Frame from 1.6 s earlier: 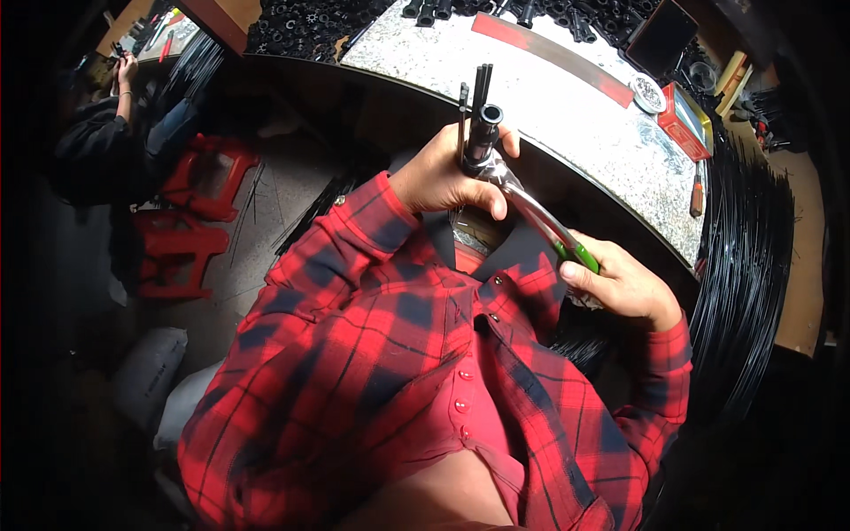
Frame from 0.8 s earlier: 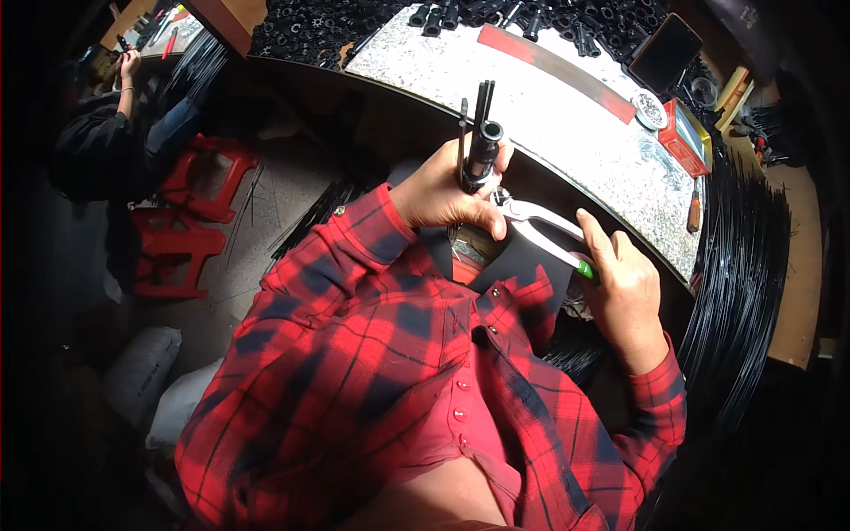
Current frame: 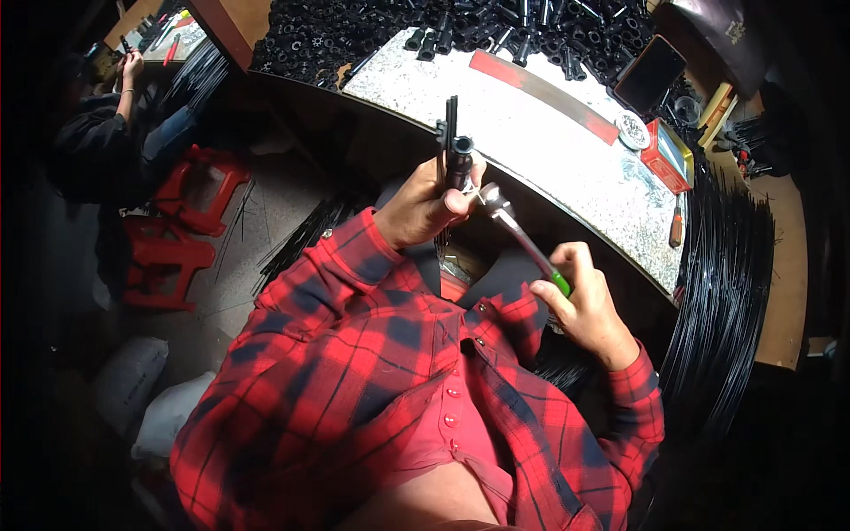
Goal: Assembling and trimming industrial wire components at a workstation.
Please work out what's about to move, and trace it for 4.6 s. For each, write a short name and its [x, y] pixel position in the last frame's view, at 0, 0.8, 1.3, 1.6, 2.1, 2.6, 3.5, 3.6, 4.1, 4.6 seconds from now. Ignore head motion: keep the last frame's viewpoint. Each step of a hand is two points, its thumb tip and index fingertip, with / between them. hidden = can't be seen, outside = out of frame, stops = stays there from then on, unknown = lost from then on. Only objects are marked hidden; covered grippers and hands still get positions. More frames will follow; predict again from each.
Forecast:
green-handled metal pincers: [523, 239] [562, 219] [554, 221] [529, 254] [537, 292] [541, 281] [534, 262] [533, 260] [545, 229] [639, 111]
bundle of black ribs with tubular runner: [456, 159] [460, 166] [464, 165] [460, 186] [484, 216] [501, 195] [495, 202] [492, 197] [478, 191] [481, 222]
left hand: [460, 205]/[472, 185] [498, 243]/[470, 201] [502, 237]/[471, 202] [490, 259]/[480, 209] [495, 286]/[520, 246] [497, 276]/[524, 237] [514, 269]/[512, 233] [514, 266]/[510, 229] [510, 247]/[505, 207] [506, 278]/[510, 211]
right hand: [544, 284]/[555, 266] [601, 230]/[623, 230] [601, 237]/[617, 243] [562, 300]/[584, 288] [554, 332]/[564, 313] [560, 317]/[566, 297] [551, 297]/[544, 263] [540, 291]/[539, 270] [557, 248]/[569, 250] [654, 142]/[654, 138]

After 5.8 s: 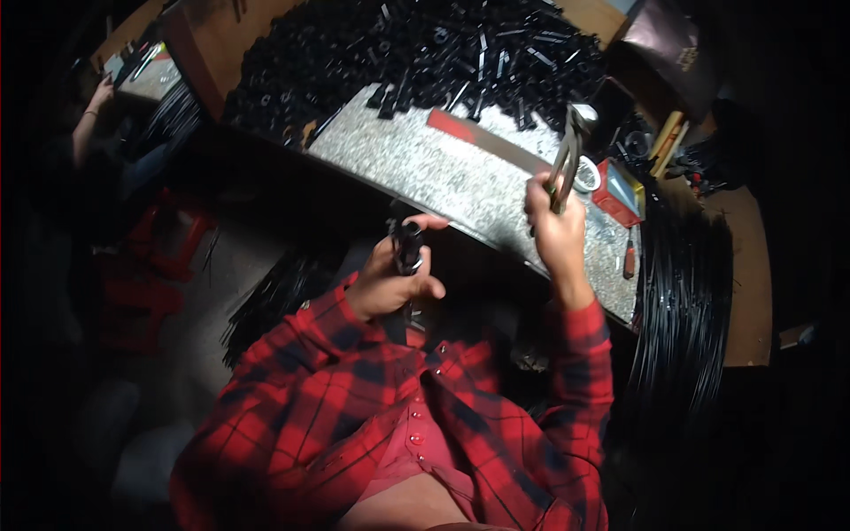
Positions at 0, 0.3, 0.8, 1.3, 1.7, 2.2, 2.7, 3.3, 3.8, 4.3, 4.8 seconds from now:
green-handled metal pincers: [567, 165] [516, 268] [513, 278] [510, 284] [492, 307] [480, 277] [482, 309] [485, 305] [484, 307] [484, 304] [477, 307]
bundle of black ribs with tubular runner: [406, 247] [427, 257] [425, 265] [421, 265] [428, 271] [399, 251] [423, 259] [422, 259] [421, 259] [420, 259] [416, 264]
left hand: [442, 296]/[436, 230] [458, 313]/[460, 269] [449, 328]/[455, 238] [446, 317]/[452, 277] [454, 311]/[459, 270] [435, 321]/[446, 243] [455, 323]/[454, 279] [458, 321]/[454, 280] unknown
right hand: [536, 191]/[535, 192] [445, 275]/[450, 268] [440, 285]/[444, 280] [437, 287]/[443, 281] [436, 299]/[445, 288] [487, 318]/[486, 278] [523, 330]/[502, 282] [516, 322]/[507, 272] [513, 320]/[507, 273] [513, 315]/[508, 270] [507, 325]/[496, 277]

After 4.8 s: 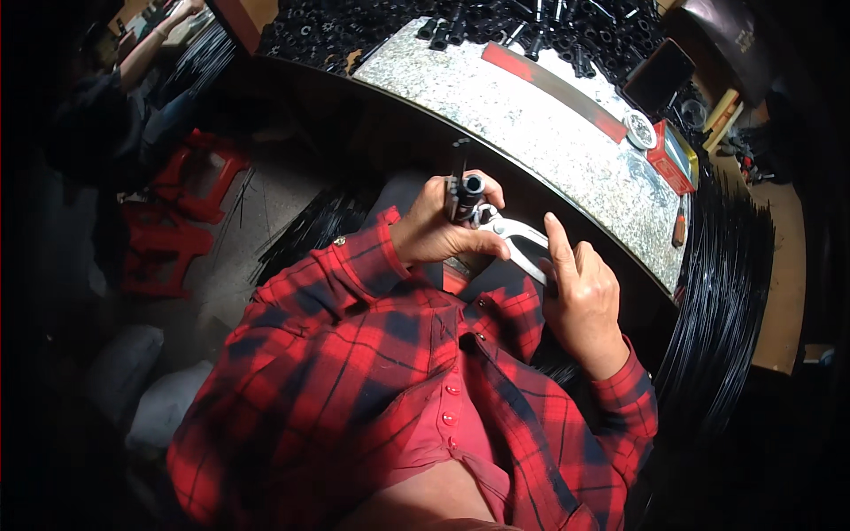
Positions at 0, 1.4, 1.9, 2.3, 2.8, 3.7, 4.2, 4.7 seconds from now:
green-handled metal pincers: [526, 248] [571, 191] [698, 253] stops
bundle of black ribs with tubular runner: [464, 196] [356, 101] [439, 176] [604, 227] [528, 210] [582, 153] [603, 162] [605, 160]
left hand: [503, 264]/[495, 210] [324, 100]/[419, 94] [280, 84]/[369, 59] [505, 218]/[516, 221] [600, 122]/[604, 88] [608, 101]/[613, 100] [343, 51]/[342, 42] [358, 45]/[363, 32]
right hand: [555, 273]/[549, 217] [574, 224]/[591, 180] [503, 284]/[513, 212] [536, 226]/[540, 232] [476, 244]/[489, 245] [591, 140]/[582, 118] [620, 149]/[621, 126] [611, 151]/[615, 127]

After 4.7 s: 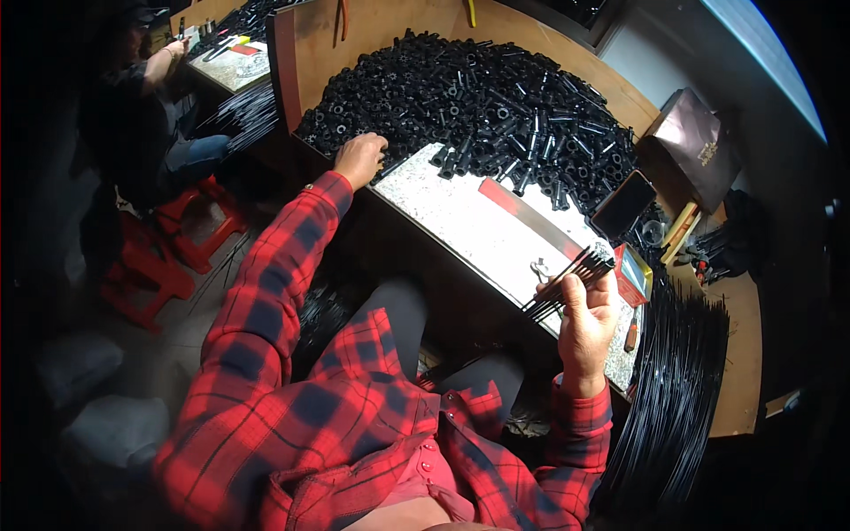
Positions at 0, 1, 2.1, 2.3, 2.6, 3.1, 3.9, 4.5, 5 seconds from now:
bundle of black ribs with tubular runner: [564, 285] [553, 281] [534, 291] [532, 293] [526, 302] [539, 309] [500, 287] [481, 306] [480, 286]
black plastic end cap: hidden [525, 190] [559, 254] [561, 259] [565, 268] [573, 271] [525, 233] [484, 249] [481, 264]
left hand: [381, 155]/[387, 144] [512, 195]/[531, 180] [548, 257]/[568, 251] [546, 259]/[567, 254] [552, 268]/[574, 260] [573, 293]/[593, 282] [524, 249]/[538, 235] [504, 263]/[514, 248] [490, 272]/[501, 244]
right hand: [569, 278]/[575, 259] [546, 280]/[551, 265] [536, 283]/[526, 270] [538, 285]/[522, 268] [539, 296]/[513, 282] [542, 309]/[520, 294] [507, 262]/[500, 256] [472, 268]/[494, 275] [461, 288]/[481, 289]

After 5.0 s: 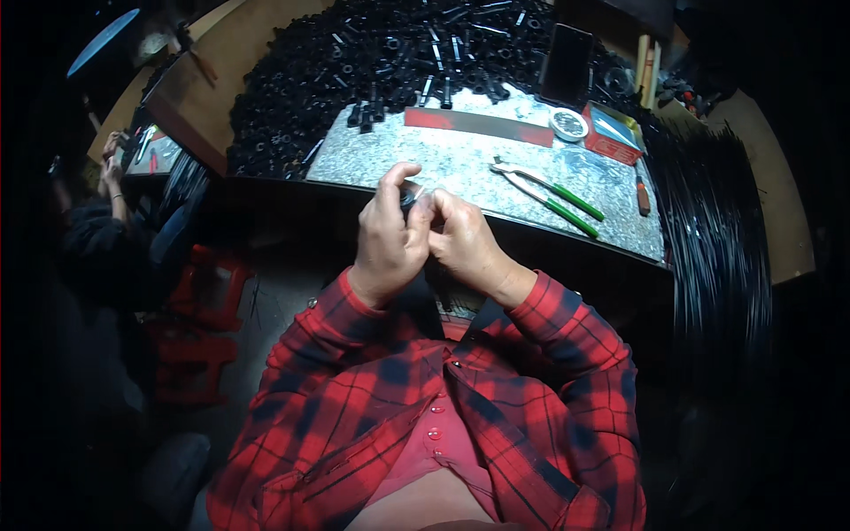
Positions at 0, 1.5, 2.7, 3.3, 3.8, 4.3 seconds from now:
green-handled metal pincers: [546, 195] [489, 229] [465, 300] [478, 302] [479, 298] [477, 295]
bundle of black ribs with tubular runner: [420, 219] [413, 259] [409, 281] [422, 277] stops
black plastic end cap: [409, 196] [410, 250] [406, 272] [420, 268] stops
left hand: [418, 200]/[410, 167] [459, 274]/[424, 221] [451, 313]/[435, 278] [454, 327]/[452, 266] [456, 333]/[455, 258] [459, 330]/[453, 257]
right hand: [406, 230]/[429, 220] [517, 225]/[530, 204] [514, 347]/[512, 328] [507, 333]/[500, 293] [508, 332]/[494, 291] [509, 328]/[494, 288]

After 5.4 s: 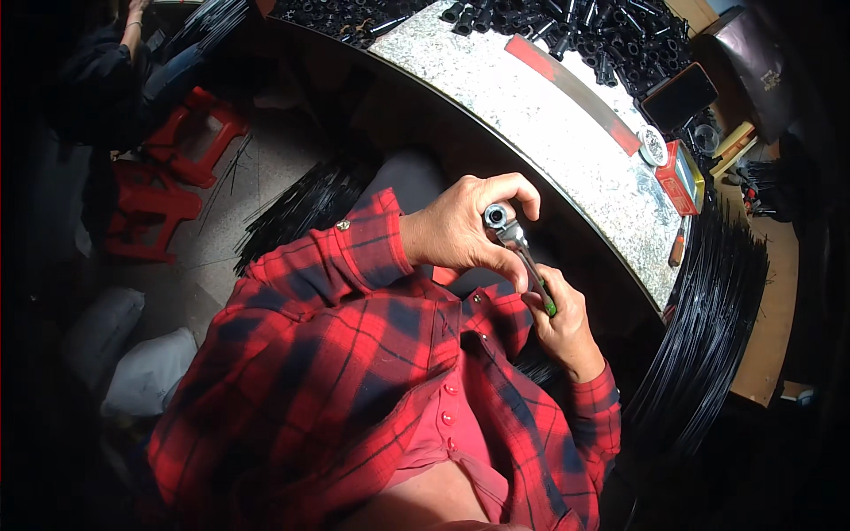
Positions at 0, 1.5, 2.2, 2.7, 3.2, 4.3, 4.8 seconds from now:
green-handled metal pincers: [530, 267] [644, 116] [639, 111] [642, 110] [612, 178] [598, 219] [579, 252]
bundle of black ribs with tubular runner: [494, 226] [482, 215] [476, 207] [470, 204] [482, 208] [474, 239] [478, 231]
black plastic end cap: [495, 216] [484, 207] [477, 199] [472, 196] [483, 201] [475, 231] [479, 223]
left hand: [519, 300]/[527, 217] [518, 276]/[526, 182] [515, 267]/[519, 173] [513, 262]/[514, 170] [524, 264]/[522, 164] [511, 302]/[534, 200] [513, 298]/[525, 183]
right hand: [527, 300]/[532, 272] [662, 148]/[662, 148] [656, 144]/[658, 144] [655, 142]/[657, 138] [559, 192]/[553, 192] [530, 213]/[531, 210] [494, 239]/[505, 231]

